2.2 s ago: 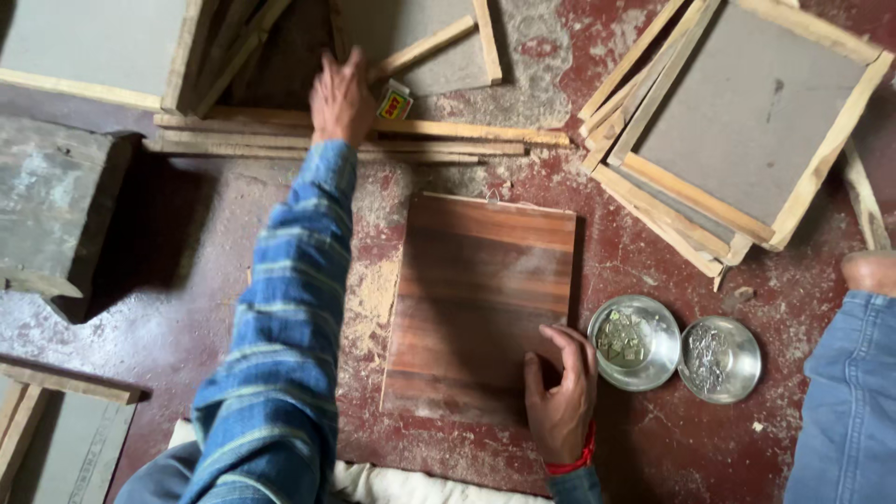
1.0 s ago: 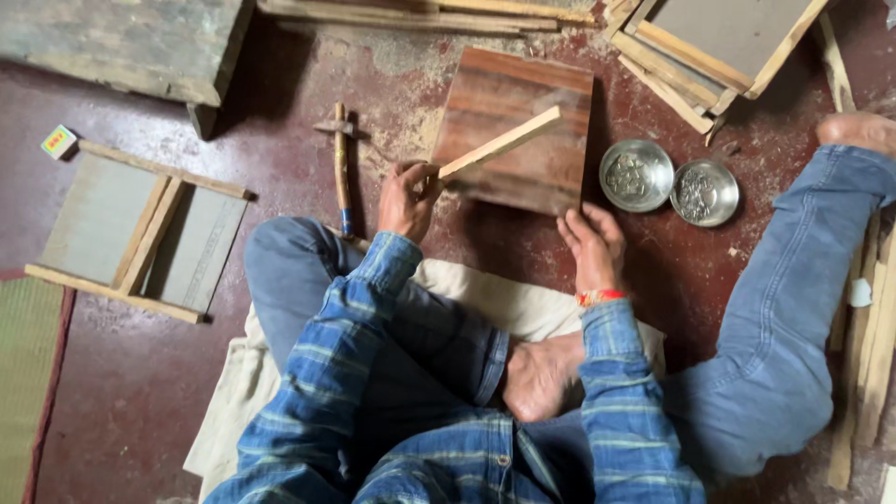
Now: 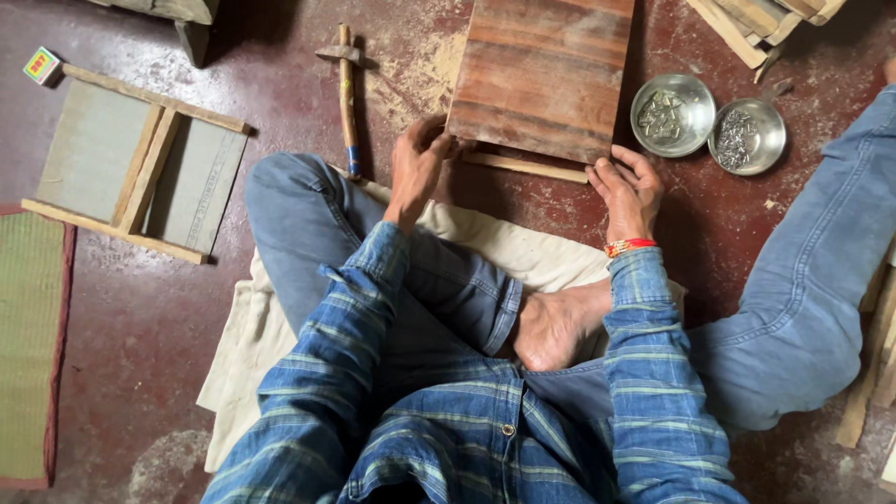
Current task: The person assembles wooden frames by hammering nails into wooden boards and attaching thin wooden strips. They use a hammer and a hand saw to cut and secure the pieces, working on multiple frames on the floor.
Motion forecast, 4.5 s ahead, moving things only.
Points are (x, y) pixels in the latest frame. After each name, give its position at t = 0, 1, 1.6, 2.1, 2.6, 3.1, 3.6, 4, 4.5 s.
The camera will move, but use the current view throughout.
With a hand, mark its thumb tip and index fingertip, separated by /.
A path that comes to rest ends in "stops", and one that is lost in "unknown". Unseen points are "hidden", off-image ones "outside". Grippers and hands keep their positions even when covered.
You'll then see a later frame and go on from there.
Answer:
reddish-brown wood-grain board: (542, 70) (533, 85) (535, 102) (542, 101) (541, 95) stops
left hand: (444, 141)/(444, 121) (441, 144)/(441, 125) (442, 162)/(442, 140) (452, 160)/(449, 140) stops
right hand: (602, 163)/(611, 149) (590, 174)/(603, 156) (580, 186)/(593, 163) (582, 192)/(601, 165) stops

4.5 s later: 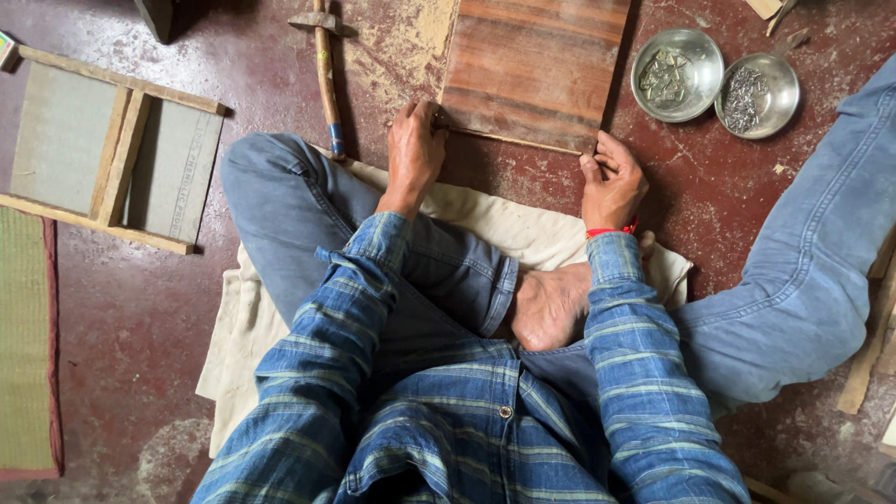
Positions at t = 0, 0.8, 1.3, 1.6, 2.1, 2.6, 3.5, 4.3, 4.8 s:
reddish-brown wood-grain board: (532, 62) (532, 61) (534, 62) (534, 62) (534, 63) (535, 59) (527, 43) stops
wooden-handled hammer: (326, 74) (326, 74) (326, 74) (326, 74) (326, 74) (326, 74) (326, 74) (326, 74) (346, 47)
left hand: (441, 134)/(434, 108) (445, 135)/(434, 111) (444, 136)/(435, 112) (445, 135)/(433, 113) (443, 135)/(433, 111) (443, 134)/(434, 113) (353, 123)/(322, 99) (370, 114)/(365, 81) (370, 93)/(354, 81)
right hand: (585, 161)/(602, 133) (580, 162)/(601, 134) (579, 161)/(600, 134) (579, 162)/(601, 134) (579, 161)/(601, 134) (579, 163)/(600, 135) (753, 122)/(750, 111) (505, 121)/(504, 118) (517, 126)/(519, 120)

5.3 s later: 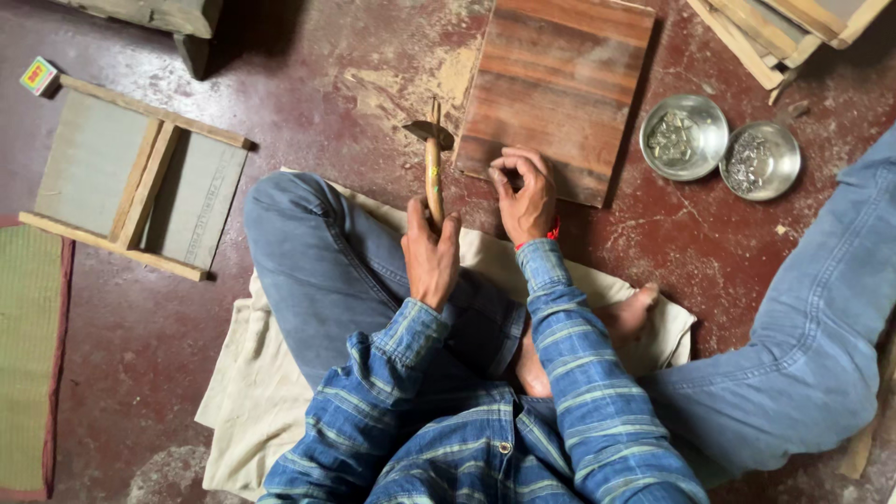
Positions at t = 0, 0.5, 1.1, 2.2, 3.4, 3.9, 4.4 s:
wooden-handled hammer: (434, 175) (459, 171) (474, 181) (479, 173) (476, 191) (490, 177) (484, 184)
left hand: (453, 211)/(433, 202) (469, 220)/(450, 211) (475, 232)/(457, 209) (472, 224)/(455, 195) (471, 232)/(455, 212) (480, 238)/(462, 208) (484, 232)/(462, 202)
right hand: (494, 170)/(499, 165) (481, 174)/(488, 168) (486, 174)/(493, 167) (495, 178)/(498, 177) (512, 183)/(517, 167) (514, 183)/(521, 179) (510, 188)/(519, 185)

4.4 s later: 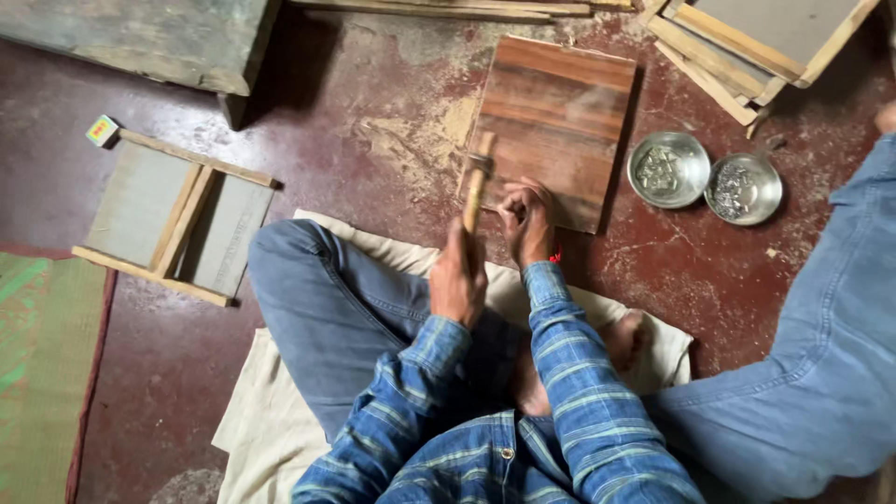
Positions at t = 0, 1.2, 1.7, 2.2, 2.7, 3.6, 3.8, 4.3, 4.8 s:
reddish-brown wood-grain board: (549, 133) (549, 133) (549, 133) (549, 133) (549, 133) (549, 133) (549, 133) (553, 82) (555, 60)
wooden-handled hammer: (475, 196) (474, 114) (447, 123) (442, 133) (433, 134) (428, 146) (421, 136) stops
smaller steel bowl of nails: (742, 189) (742, 189) (742, 189) (747, 151) (717, 168) (720, 157) stops
left hand: (477, 241)/(456, 214) (473, 199)/(458, 174) (449, 182)/(447, 182) (443, 180)/(443, 193) (442, 180)/(441, 189) (434, 184)/(410, 175) (459, 169)/(445, 147) (480, 125)/(456, 124) (476, 119)/(461, 120)
right hand: (502, 203)/(510, 200) (520, 160)/(520, 147) (637, 145)/(636, 145) (713, 171)/(726, 164) (703, 181)/(709, 172) (698, 187)/(703, 176) (629, 188)/(627, 184) (625, 174)/(635, 163) (621, 167)/(628, 157)

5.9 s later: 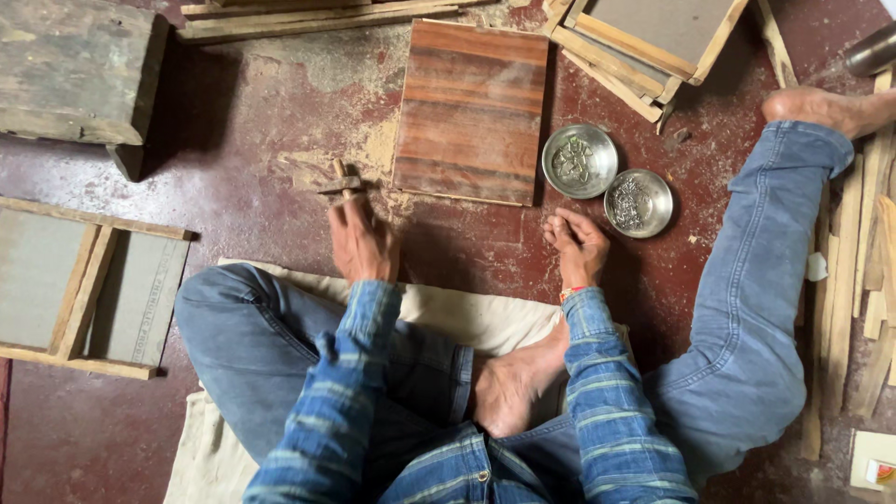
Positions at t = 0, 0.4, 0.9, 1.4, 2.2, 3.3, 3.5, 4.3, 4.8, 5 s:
wooden-handled hammer: (351, 210) (365, 221) (374, 214) (405, 195) (520, 204) (540, 211) (539, 207) (560, 194) (559, 210) (577, 182)
left hand: (374, 225)/(363, 203) (387, 249)/(361, 236) (391, 250)/(365, 236) (413, 257)/(390, 230) (493, 265)/(489, 220) (497, 269)/(493, 222) (489, 271)/(492, 228) (504, 258)/(501, 227) stops
right hand: (557, 221)/(559, 212) (528, 208)/(533, 206) (518, 209)/(527, 210) (512, 213)/(522, 214) (518, 214)/(527, 208) (524, 216)/(533, 211) (527, 219)/(535, 218) (539, 213)/(542, 207) stops

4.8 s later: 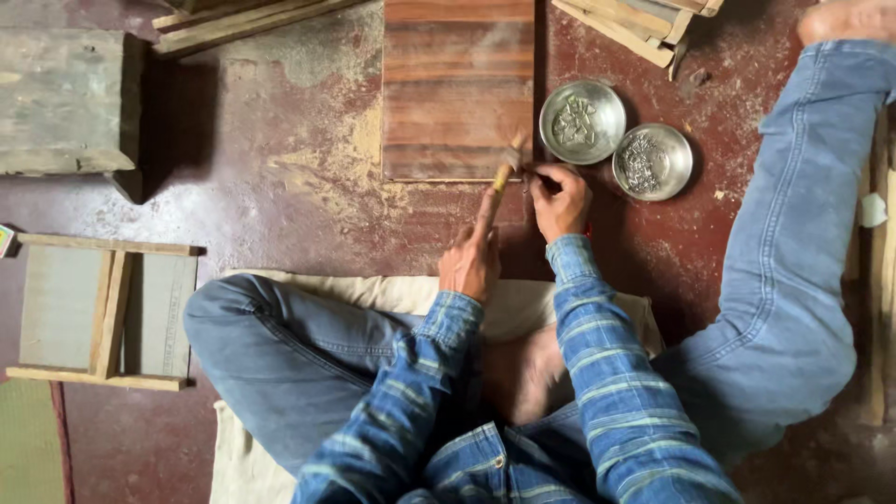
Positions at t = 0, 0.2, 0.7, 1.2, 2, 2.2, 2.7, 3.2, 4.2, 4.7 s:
wooden-handled hammer: (500, 182) (490, 156) (491, 175) (487, 173) (382, 217) (365, 217) (346, 220) (351, 214) (421, 190) (435, 192)
left hand: (493, 231)/(482, 187) (487, 229)/(473, 193) (480, 242)/(477, 200) (471, 243)/(467, 215) (402, 253)/(369, 223) (385, 253)/(352, 224) (367, 242)/(335, 221) (373, 239)/(339, 218) (428, 242)/(403, 204) (434, 248)/(422, 214)
right hand: (525, 164)/(528, 155) (524, 166)/(525, 157) (521, 169)/(526, 162) (525, 168)/(524, 156) (516, 207)/(521, 198) (510, 205)/(518, 205) (480, 197)/(477, 187) (437, 174)/(445, 173) (446, 180)/(450, 171) (454, 181)/(457, 172)

